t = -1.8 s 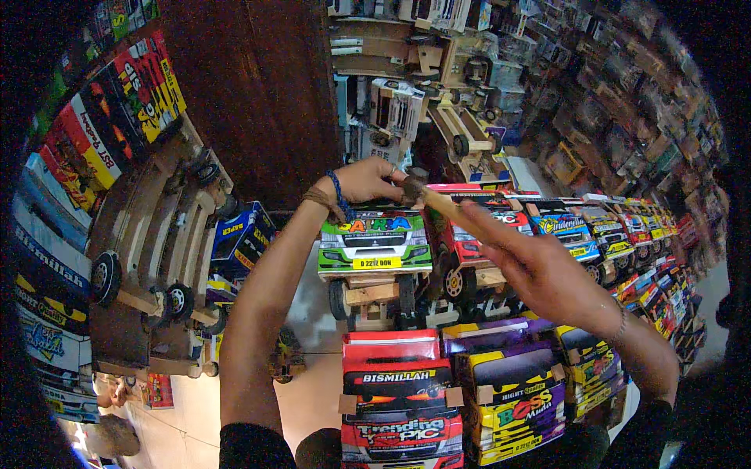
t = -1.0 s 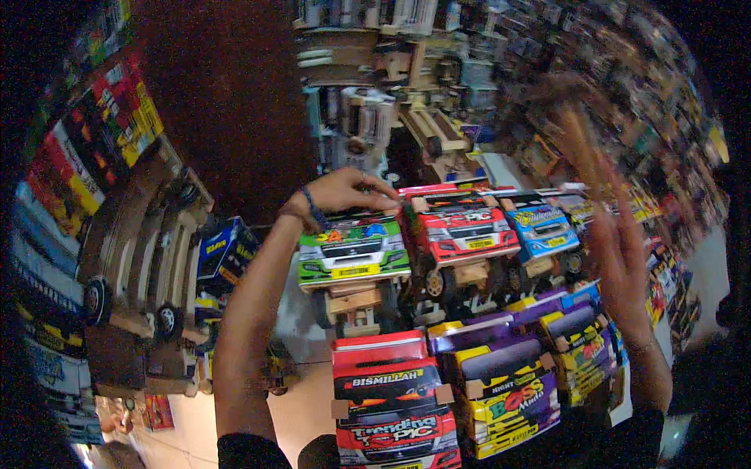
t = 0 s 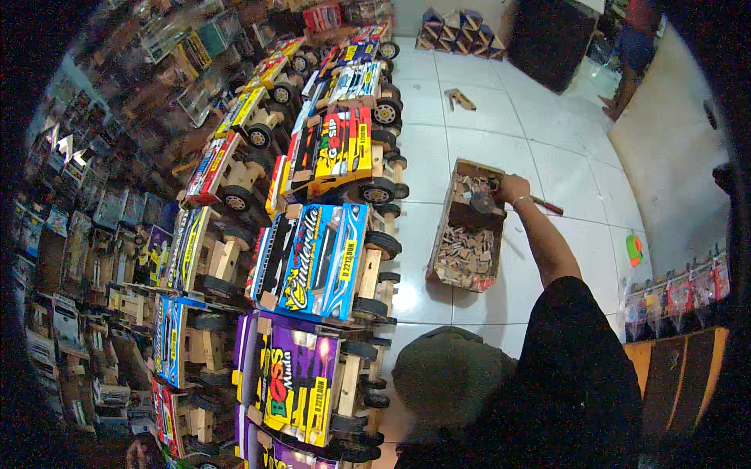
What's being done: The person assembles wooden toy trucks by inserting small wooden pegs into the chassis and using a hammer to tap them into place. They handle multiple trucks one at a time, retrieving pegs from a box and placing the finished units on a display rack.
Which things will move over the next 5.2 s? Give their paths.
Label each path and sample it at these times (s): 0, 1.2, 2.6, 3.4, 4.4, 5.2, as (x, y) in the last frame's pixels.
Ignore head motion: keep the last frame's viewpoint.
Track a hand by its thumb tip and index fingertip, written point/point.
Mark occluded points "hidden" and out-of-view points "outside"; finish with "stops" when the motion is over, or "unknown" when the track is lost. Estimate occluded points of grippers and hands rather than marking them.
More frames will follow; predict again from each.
wooden-handled hammer: (526, 197) (512, 181) hidden (138, 428) (166, 455) (159, 460)
small wooden peg piece: hidden hidden outside (173, 466) stops
left hand: (138, 448)/(139, 437) (166, 435)/(157, 420) outside/(151, 466) outside/(173, 465) stops
right hand: (498, 186)/(505, 187) (502, 184)/(503, 178) (453, 154)/(437, 125) (174, 439)/(160, 416) (177, 459)/(157, 450) (169, 461)/(148, 458)

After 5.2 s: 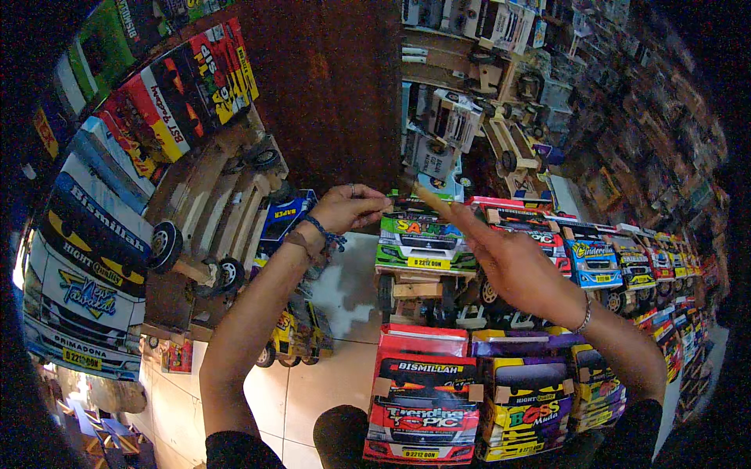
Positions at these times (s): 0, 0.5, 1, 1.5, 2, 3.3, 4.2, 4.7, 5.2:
wooden-handled hammer: (449, 213) (447, 226) (431, 218) hidden (586, 457) stops
metal staple gun: (655, 399) (655, 399) (655, 399) (655, 399) (655, 399) (652, 395) hidden (725, 320) (720, 300)
left hand: (383, 200)/(385, 201) (383, 199)/(388, 199) (374, 198)/(377, 196) (339, 186)/(348, 174) (319, 175)/(325, 168) (600, 444)/(591, 436) unknown
right hand: (477, 245)/(461, 202) (474, 251)/(459, 209) (451, 249)/(437, 214) unknown

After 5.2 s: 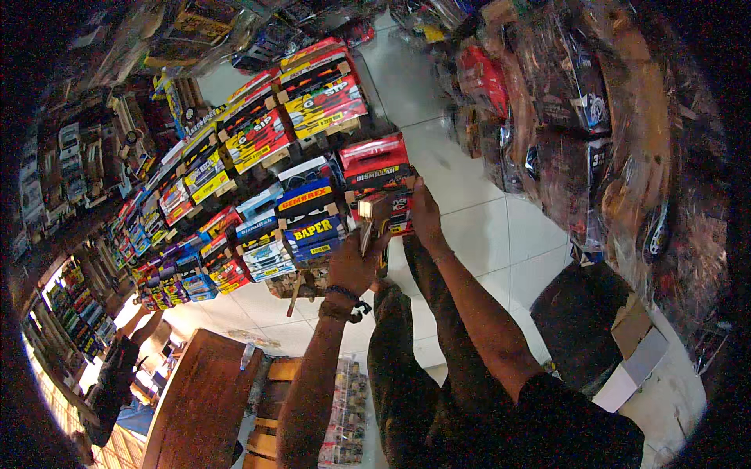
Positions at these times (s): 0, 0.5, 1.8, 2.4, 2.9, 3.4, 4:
metal staple gun: (372, 223) (387, 220) (400, 198) (404, 194) (380, 223) (333, 223) (337, 221)
left hand: (382, 247)/(365, 231) (384, 243)/(383, 221) (399, 214)/(379, 205) (409, 207)/(387, 198) (387, 236)/(371, 231) (340, 240)/(327, 228) (344, 237)/(330, 220)
right hand: (421, 182)/(406, 180) (413, 185)/(404, 182) (410, 187)/(403, 185) (410, 186)/(402, 186) (416, 181)/(410, 176) (373, 251)/(360, 196) (368, 250)/(354, 195)

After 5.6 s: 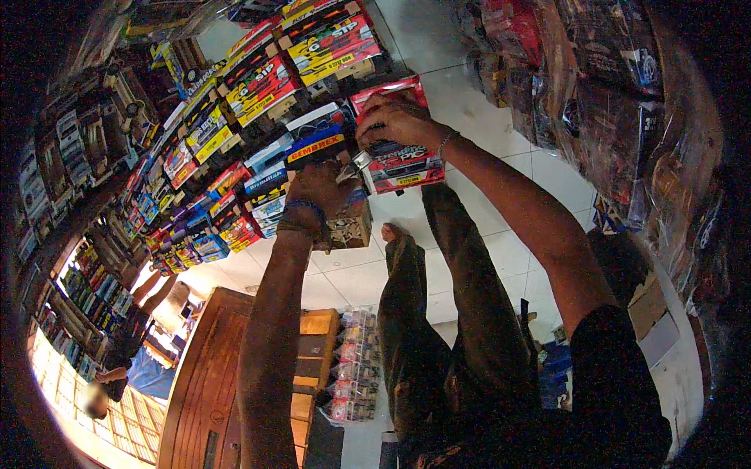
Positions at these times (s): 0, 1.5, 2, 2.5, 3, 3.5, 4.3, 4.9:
metal staple gun: (352, 168) (352, 147) (351, 148) (349, 149) (296, 126) (325, 36) (324, 28) (328, 33)
left hand: (354, 181)/(339, 160) (341, 158)/(338, 128) (350, 167)/(332, 136) (347, 169)/(329, 144) (304, 142)/(289, 116) (330, 61)/(299, 44) (336, 51)/(307, 39) (344, 50)/(314, 43)
right hand: (365, 143)/(362, 135) (369, 136)/(356, 130) (365, 137)/(356, 131) (367, 136)/(358, 130) (373, 74)/(369, 68) (361, 19)/(355, 2) (354, 16)/(353, 6) (357, 28)/(351, 7)

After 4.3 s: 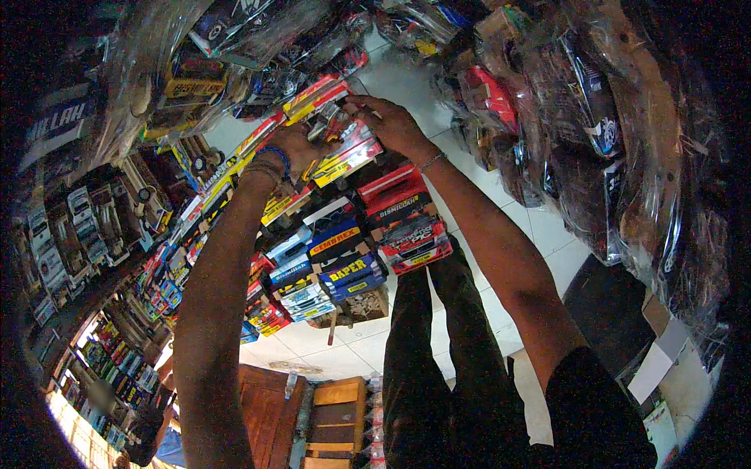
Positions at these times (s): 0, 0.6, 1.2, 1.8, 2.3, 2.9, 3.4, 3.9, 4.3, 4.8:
metal staple gun: (325, 125) (330, 130) (336, 125) (274, 164) (282, 170) (283, 158) (285, 148) (287, 146) (277, 158) (337, 294)
left hand: (341, 150)/(310, 136) (348, 148)/(317, 139) (353, 137)/(321, 148) (292, 183)/(268, 164) (283, 184)/(257, 170) (277, 172)/(257, 154) (280, 170)/(254, 145) (289, 166)/(252, 147) (281, 175)/(252, 164) (342, 301)/(330, 292)
right hand: (352, 113)/(347, 100) (355, 124)/(346, 102) (357, 125)/(348, 101) (354, 142)/(344, 114) (347, 178)/(313, 139) (346, 179)/(313, 146) (344, 178)/(309, 144) (345, 178)/(310, 143) (345, 179)/(310, 141) (380, 274)/(355, 239)

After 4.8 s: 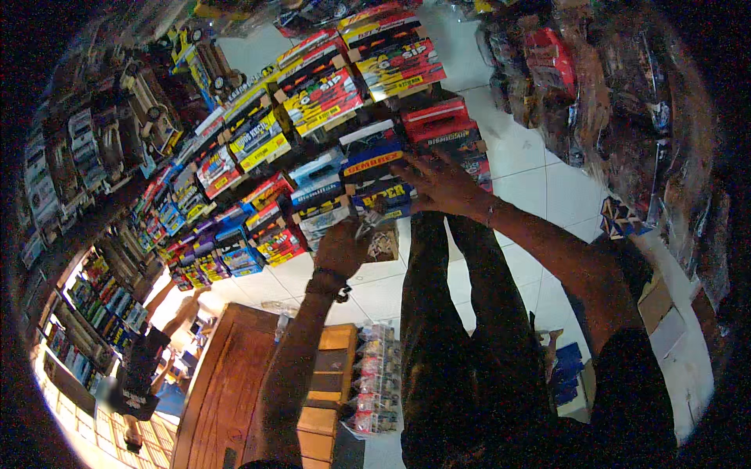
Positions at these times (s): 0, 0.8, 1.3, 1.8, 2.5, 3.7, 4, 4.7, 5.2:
metal staple gun: (367, 222) (383, 203) (384, 199) (387, 194) (350, 230) (337, 205) (337, 200) (320, 197) (312, 91)
left hand: (373, 229)/(359, 218) (394, 212)/(377, 206) (397, 211)/(375, 208) (399, 200)/(372, 204) (358, 238)/(341, 235) (340, 215)/(320, 203) (336, 209)/(315, 203) (330, 208)/(314, 191) (318, 112)/(287, 104)
right hand: (414, 207)/(395, 166) (417, 217)/(400, 170) (416, 216)/(398, 172) (417, 214)/(399, 170) (403, 215)/(371, 165) (397, 225)/(351, 181) (395, 221)/(351, 180) (393, 225)/(354, 175) (364, 113)/(337, 50)

